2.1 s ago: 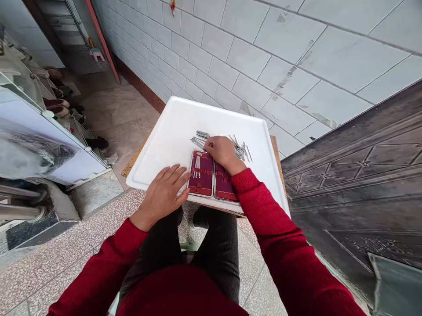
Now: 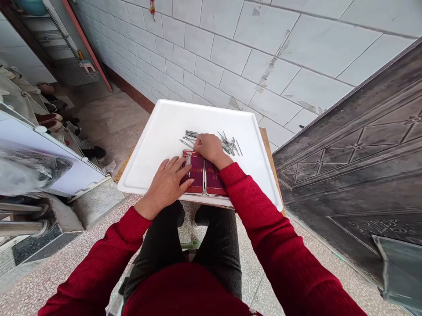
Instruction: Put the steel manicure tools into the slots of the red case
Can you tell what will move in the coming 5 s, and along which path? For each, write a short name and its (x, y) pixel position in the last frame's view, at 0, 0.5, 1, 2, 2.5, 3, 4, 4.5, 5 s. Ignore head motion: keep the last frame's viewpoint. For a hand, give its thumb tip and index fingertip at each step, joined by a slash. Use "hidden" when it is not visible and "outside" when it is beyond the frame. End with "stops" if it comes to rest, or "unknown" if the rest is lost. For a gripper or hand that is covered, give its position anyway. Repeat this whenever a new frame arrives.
slim steel manicure tool: hidden hidden (190, 140) (194, 146) (192, 151) (191, 157) (190, 163) stops
left hand: (191, 178)/(191, 166) (189, 177)/(189, 165) (188, 176)/(188, 166) (178, 168)/(182, 162) (180, 169)/(183, 165) (182, 170)/(185, 165) stops
right hand: (198, 146)/(196, 147) (200, 143)/(197, 146) (194, 143)/(194, 142) (194, 152)/(192, 142) (191, 152)/(190, 146) (192, 154)/(189, 147) (195, 155)/(190, 158) (201, 148)/(196, 150) (203, 137)/(202, 139)

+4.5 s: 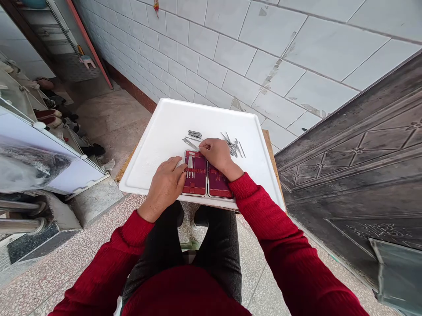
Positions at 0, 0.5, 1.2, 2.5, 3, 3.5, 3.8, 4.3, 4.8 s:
slim steel manicure tool: hidden (202, 140) (200, 136) (195, 161) (195, 164) stops
right hand: (204, 148)/(199, 151) (206, 138)/(205, 139) (204, 144)/(199, 127) (197, 156)/(196, 157) (197, 158)/(195, 161) (199, 153)/(197, 157) (202, 145)/(199, 147) (197, 145)/(195, 145) (196, 146)/(193, 144)

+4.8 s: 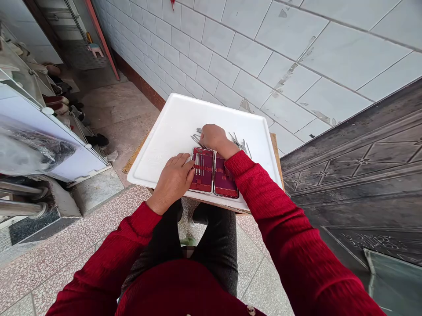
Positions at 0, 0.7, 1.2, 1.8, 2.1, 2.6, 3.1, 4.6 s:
slim steel manicure tool: (200, 139) (208, 138) (207, 149) (207, 159) (206, 161) (206, 164) stops
right hand: (203, 144)/(201, 141) (207, 141)/(209, 142) (202, 153)/(202, 144) (208, 150)/(203, 152) (207, 152)/(203, 156) (207, 154)/(203, 156) (209, 151)/(206, 155) (207, 141)/(208, 143)

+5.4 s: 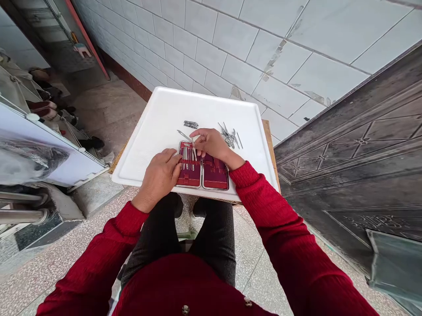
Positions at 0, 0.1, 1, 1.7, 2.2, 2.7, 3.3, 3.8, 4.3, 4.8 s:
thin steel manicure pick: (194, 147) (194, 148) (191, 145) (189, 147) (195, 149) (192, 153) (197, 150) (197, 150) (196, 154) (195, 156)
left hand: (180, 164)/(184, 157) (180, 164)/(184, 158) (180, 156)/(184, 155) (192, 153)/(194, 158) (199, 153)/(198, 155) (197, 153)/(195, 157) (178, 166)/(179, 165) (189, 180)/(185, 161) (187, 184)/(185, 162) (187, 185)/(185, 161)
right hand: (190, 148)/(190, 140) (191, 147)/(190, 139) (190, 139)/(191, 135) (187, 140)/(186, 143) (190, 135)/(192, 139) (186, 139)/(189, 142) (198, 138)/(199, 142) (199, 139)/(199, 143) (199, 143)/(197, 144) (197, 145)/(195, 148)

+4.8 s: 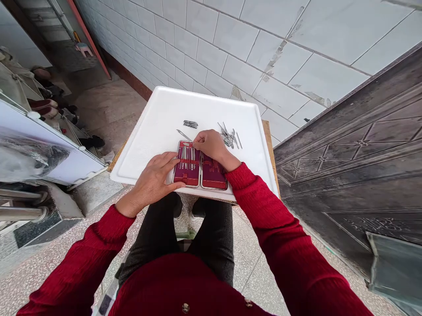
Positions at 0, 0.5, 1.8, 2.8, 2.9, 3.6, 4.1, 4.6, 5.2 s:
flat pointed steel nail file: (184, 135) (184, 135) (177, 137) (193, 136) (194, 141) (197, 144) (197, 150) (197, 153) (198, 155)
right hand: (196, 144)/(195, 147) (195, 146)/(194, 149) (188, 141)/(187, 141) (193, 136)/(197, 132) (192, 142)/(195, 134) (195, 144)/(195, 133) (204, 136)/(194, 137) (203, 141)/(195, 145) (205, 136)/(199, 135)

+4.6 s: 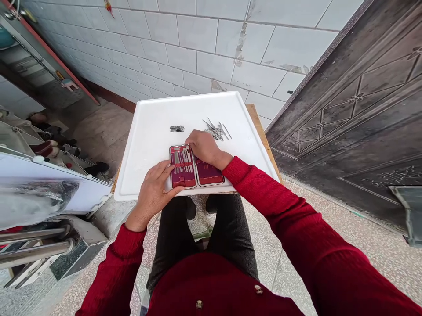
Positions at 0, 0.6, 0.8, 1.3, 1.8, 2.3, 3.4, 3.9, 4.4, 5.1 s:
steel nail clipper: (177, 130) (177, 130) (177, 130) (177, 130) (175, 131) (179, 139) (186, 179) (182, 184) (180, 185) (185, 185)
right hand: (192, 142)/(186, 148) (192, 138)/(187, 138) (188, 134)/(185, 138) (180, 127)/(179, 130) (178, 134)/(178, 131) (184, 142)/(182, 139) (189, 184)/(193, 187) (184, 186)/(186, 187) (180, 188)/(183, 191) (193, 184)/(186, 181)

